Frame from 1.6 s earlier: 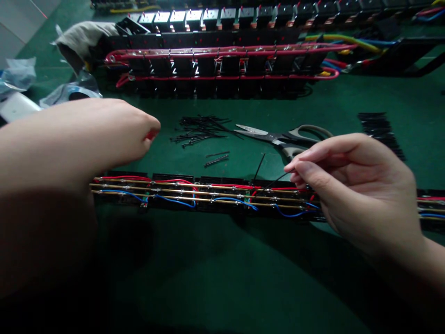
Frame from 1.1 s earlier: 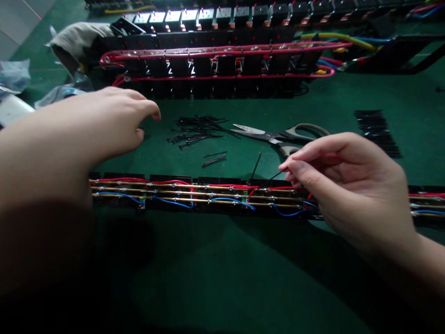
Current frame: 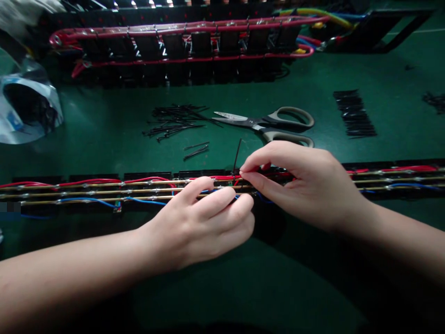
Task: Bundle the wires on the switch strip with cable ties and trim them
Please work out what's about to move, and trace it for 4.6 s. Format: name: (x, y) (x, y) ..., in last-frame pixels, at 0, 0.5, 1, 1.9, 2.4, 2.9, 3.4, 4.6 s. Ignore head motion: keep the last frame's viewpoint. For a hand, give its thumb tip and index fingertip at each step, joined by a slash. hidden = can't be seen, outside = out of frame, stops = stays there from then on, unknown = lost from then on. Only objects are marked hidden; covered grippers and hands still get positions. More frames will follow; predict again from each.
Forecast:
black cable tie: (237, 179) (238, 181) (239, 185) (239, 195) (239, 197) (239, 197) (238, 197) (242, 194)
left hand: (232, 214)/(247, 212) (233, 216)/(241, 215) (234, 207)/(240, 205) (235, 197)/(228, 203) (233, 198)/(229, 204) (234, 197)/(229, 204) (231, 196)/(227, 205) (234, 194)/(231, 200)
right hand: (249, 170)/(243, 173) (248, 174)/(244, 176) (248, 179)/(242, 182) (250, 191)/(281, 200) (250, 190)/(291, 203) (249, 188)/(293, 207) (249, 190)/(292, 206) (245, 198)/(264, 219)

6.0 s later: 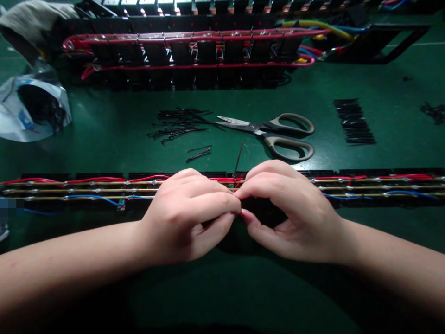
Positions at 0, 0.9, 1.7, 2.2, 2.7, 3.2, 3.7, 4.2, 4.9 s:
left hand: (231, 205)/(237, 213) (229, 225)/(239, 225) (235, 232)/(239, 229) (235, 245)/(242, 231) (233, 254)/(243, 235) (234, 258)/(239, 239) (237, 260)/(239, 242) (238, 252)/(237, 240) (235, 241)/(231, 239)
right hand: (244, 208)/(238, 203) (237, 208)/(235, 197) (239, 209)/(233, 190) (235, 207)/(233, 183) (236, 202)/(235, 186) (237, 199)/(238, 192) (241, 199)/(234, 193) (242, 198)/(236, 198) (243, 198)/(238, 199)

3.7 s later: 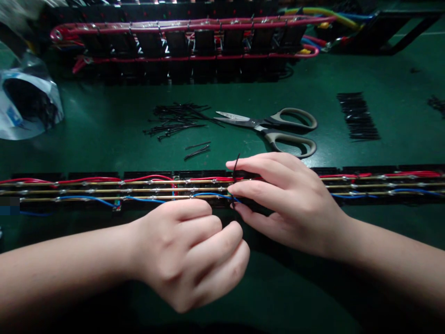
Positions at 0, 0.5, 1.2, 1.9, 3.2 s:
left hand: (237, 261)/(239, 243) (238, 254)/(237, 241) (235, 242)/(231, 239) (232, 249)/(238, 242) (237, 246)/(238, 238)
right hand: (241, 198)/(234, 192) (242, 197)/(236, 197) (243, 197)/(238, 198) (242, 199)/(239, 199) (288, 149)/(287, 145)

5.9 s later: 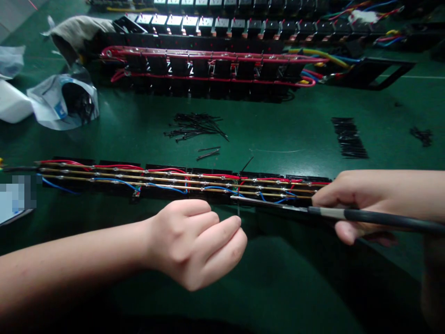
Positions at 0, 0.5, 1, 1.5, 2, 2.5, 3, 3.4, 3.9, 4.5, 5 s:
scissors with grey-black handles: (309, 211) (319, 218) (304, 197) (291, 180) (275, 176) (267, 176) (266, 176) (283, 164) (285, 143) (279, 145) (279, 146)
black cable tie: (238, 210) (243, 225) hidden hidden hidden hidden hidden hidden hidden hidden hidden
black cable tie: (247, 164) (247, 164) (247, 164) (247, 164) (247, 167) (243, 170) (242, 170) (214, 139) (215, 156) (212, 151) (218, 163)
left hand: (238, 242)/(240, 232) (241, 254)/(246, 248) (235, 173)/(242, 178) (243, 162)/(256, 153) (243, 166)/(250, 170) (238, 164)/(242, 171) (239, 162)/(242, 170) (215, 124)/(217, 125) (208, 149)/(212, 146) (204, 147)/(207, 148) (211, 156)/(212, 153)
right hand: (317, 208)/(333, 185) (334, 244)/(356, 233) unknown

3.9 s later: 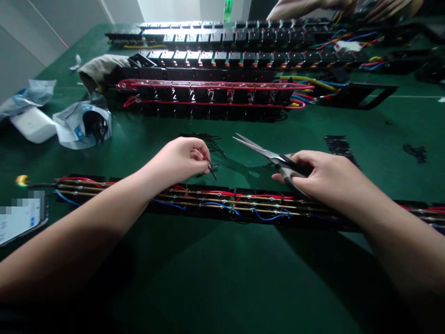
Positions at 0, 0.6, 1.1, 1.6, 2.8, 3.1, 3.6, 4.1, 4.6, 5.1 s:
scissors with grey-black handles: (278, 161) (274, 162) (274, 163) (272, 163) (273, 163) (271, 162) (262, 160) stops
small bunch of black cable tie offcuts: (211, 170) (211, 170) (211, 170) (213, 172) (209, 170) (211, 167) (223, 157) (208, 243) stops
left hand: (206, 166)/(209, 163) (203, 164)/(205, 165) (209, 173)/(210, 169) (207, 173)/(205, 177) (199, 168)/(196, 170) (202, 167)/(200, 170) (220, 165)/(220, 172) (212, 233)/(218, 236) (203, 240)/(212, 237) (206, 245)/(210, 242)
right hand: (274, 175)/(282, 171) (276, 175)/(277, 171) (273, 176)/(275, 170) (273, 176)/(274, 171) (273, 176)/(275, 169) (278, 174)/(275, 165) (234, 173)/(235, 167) (208, 245)/(205, 239) (211, 244)/(208, 247) (215, 242)/(209, 249)

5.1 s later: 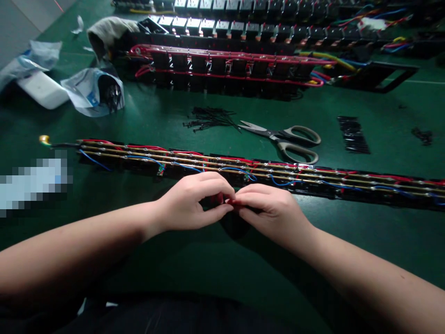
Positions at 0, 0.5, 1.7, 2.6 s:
small bunch of black cable tie offcuts: (230, 200) (235, 202) (352, 104) hidden
left hand: (230, 204)/(233, 201) (233, 204)/(234, 203) (233, 205)/(238, 202) (238, 211)/(236, 212)
right hand: (236, 202)/(230, 208) (237, 202)/(231, 209) (348, 109)/(345, 107) (270, 161)/(268, 158)

